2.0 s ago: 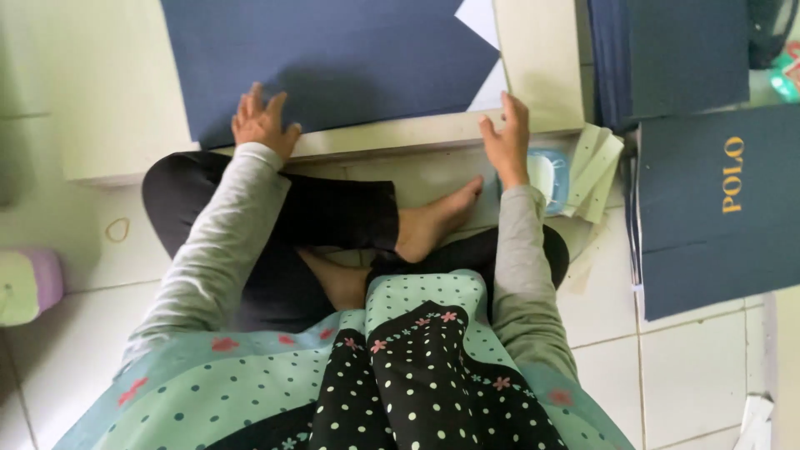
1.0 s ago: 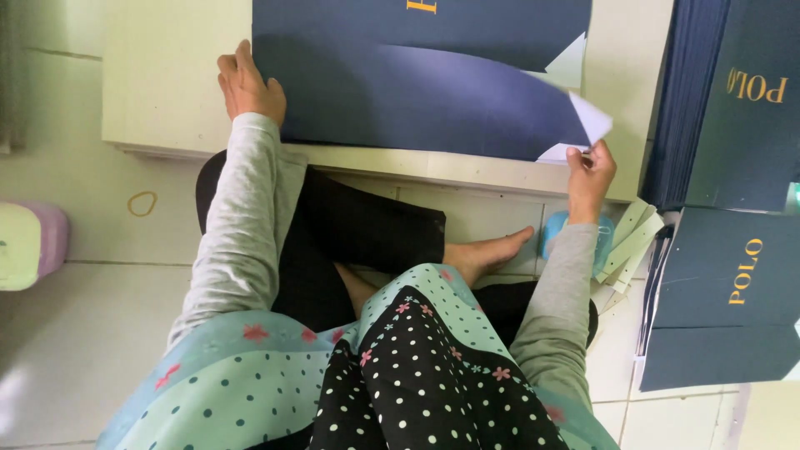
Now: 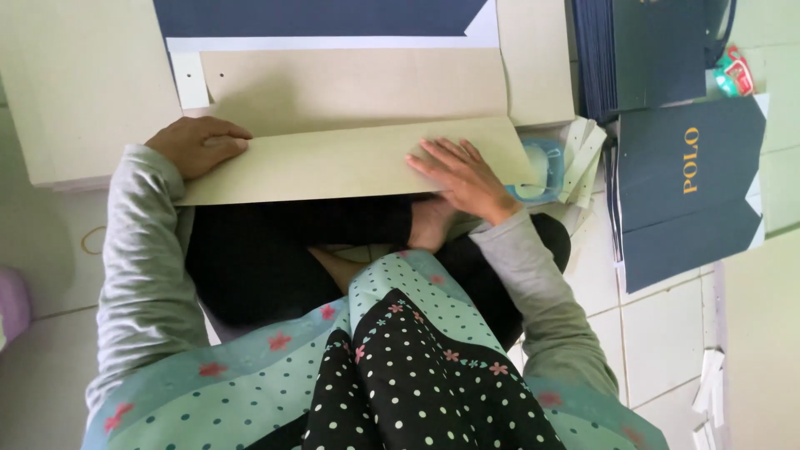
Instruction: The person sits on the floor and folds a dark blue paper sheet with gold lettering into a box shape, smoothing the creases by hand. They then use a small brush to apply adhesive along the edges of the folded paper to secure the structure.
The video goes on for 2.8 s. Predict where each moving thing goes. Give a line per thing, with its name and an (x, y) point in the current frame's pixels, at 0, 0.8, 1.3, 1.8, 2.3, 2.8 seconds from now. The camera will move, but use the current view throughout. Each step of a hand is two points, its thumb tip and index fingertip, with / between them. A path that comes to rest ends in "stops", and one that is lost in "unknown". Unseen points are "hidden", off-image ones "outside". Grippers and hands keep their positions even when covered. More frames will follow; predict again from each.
dark blue paper sheet with gold POLO lettering: (344, 85) (338, 93) (339, 94) (331, 99) stops
small glue brush: hidden (536, 168) (524, 166) (517, 170) (517, 167) (524, 161)
left hand: (242, 146)/(245, 138) (208, 121)/(212, 123) (209, 117)/(214, 122) (203, 119)/(208, 124) (206, 121)/(211, 124) (209, 121)/(214, 125)
right hand: (442, 184)/(414, 154) (550, 173)/(551, 169) (529, 169)/(528, 170) (521, 174)/(520, 175) (519, 167)/(522, 170) (529, 162)/(533, 168)

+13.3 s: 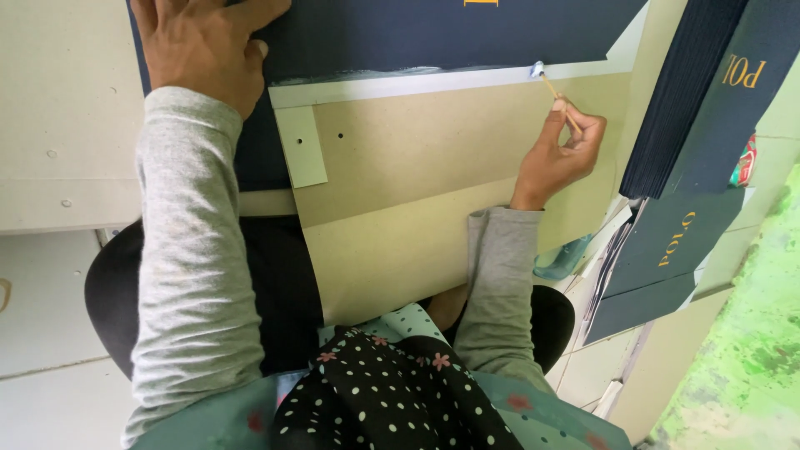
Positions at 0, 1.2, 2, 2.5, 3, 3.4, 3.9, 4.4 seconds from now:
small glue brush: (556, 95) (482, 105) (482, 110) (567, 103) (579, 99) (575, 93) (527, 107) (604, 96)
left hand: (250, 41)/outside (249, 38)/outside (251, 34)/outside (281, 41)/outside (264, 45)/(277, 3) stops
right hand: (553, 105)/(559, 116) (489, 120)/(502, 129) (487, 126)/(497, 134) (562, 115)/(568, 124) (585, 108)/(594, 110) (565, 108)/(571, 109) (525, 120)/(532, 126) (603, 107)/(608, 113)

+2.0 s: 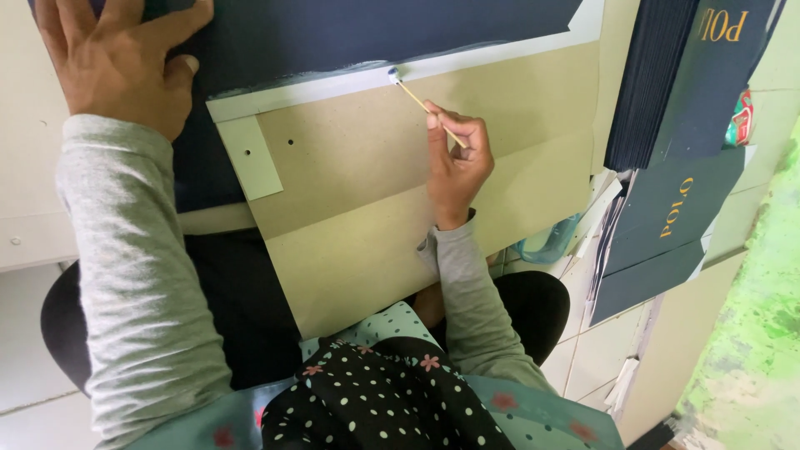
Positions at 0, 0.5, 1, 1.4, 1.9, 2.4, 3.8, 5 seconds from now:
dark blue paper sheet with gold POLO lettering: (388, 115) (382, 117) (389, 112) (386, 115) (385, 112) (391, 112) (372, 112) (369, 115)
small glue brush: (422, 104) (519, 84) (538, 76) (533, 71) (478, 93) (563, 70) (334, 119) (533, 70)
left hand: (175, 55)/(199, 1) (207, 58)/(193, 9) (192, 64)/(195, 19) (193, 66)/(193, 28) (187, 67)/(191, 18) (193, 67)/(193, 24) (196, 47)/outside (154, 67)/(151, 21)
right hand: (431, 120)/(442, 127) (516, 97)/(522, 106) (545, 85)/(555, 86) (525, 88)/(529, 88) (478, 106)/(485, 112) (563, 82)/(569, 87) (338, 139)/(342, 147) (538, 90)/(542, 91)

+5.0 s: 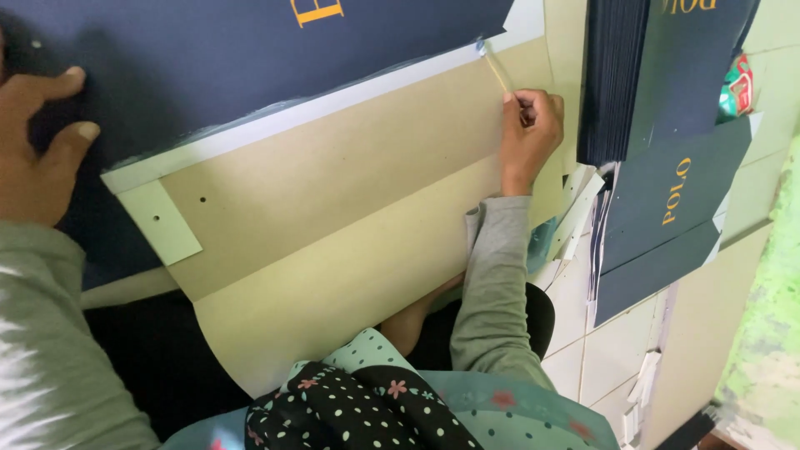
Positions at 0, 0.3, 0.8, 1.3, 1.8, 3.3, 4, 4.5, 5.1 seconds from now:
small glue brush: (500, 77) (519, 66) (500, 66) (479, 75) (480, 77) (469, 86) (482, 76) (535, 54) (535, 56)
left hand: (80, 125)/(64, 80) (84, 125)/(74, 75) (81, 128)/(70, 75) (82, 124)/(71, 75) (91, 123)/(80, 76) (95, 120)/(82, 74) (90, 121)/(81, 75) (91, 124)/(77, 75) (97, 125)/(86, 78)
right hand: (508, 98)/(512, 99) (520, 90)/(520, 80) (507, 89)/(504, 76) (491, 96)/(484, 81) (486, 103)/(485, 94) (482, 104)/(479, 87) (495, 94)/(495, 79) (535, 79)/(536, 64) (538, 79)/(537, 65)

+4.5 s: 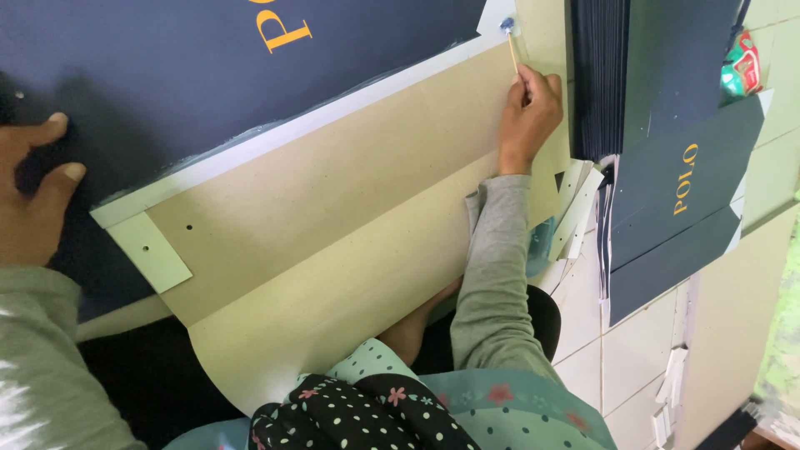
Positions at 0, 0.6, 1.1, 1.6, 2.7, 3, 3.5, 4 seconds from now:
dark blue paper sheet with gold POLO lettering: (310, 157) (314, 158) (317, 155) (321, 156) (323, 154) (327, 158) (326, 157) (326, 164)
small glue brush: (515, 58) (516, 60) (506, 73) (521, 70) (435, 112) (486, 89) (452, 101) (416, 142)
left hand: (68, 168)/(49, 123) (74, 168)/(57, 125) (81, 163)/(68, 127) (84, 165)/(70, 126) (91, 164)/(74, 125) (89, 164)/(73, 119) (87, 164)/(69, 117) (91, 167)/(73, 122)
right hand: (517, 83)/(517, 68) (520, 82)/(518, 68) (515, 95)/(513, 80) (523, 97)/(520, 80) (452, 133)/(447, 118) (495, 115)/(490, 102) (468, 127)/(462, 111) (438, 170)/(432, 153)

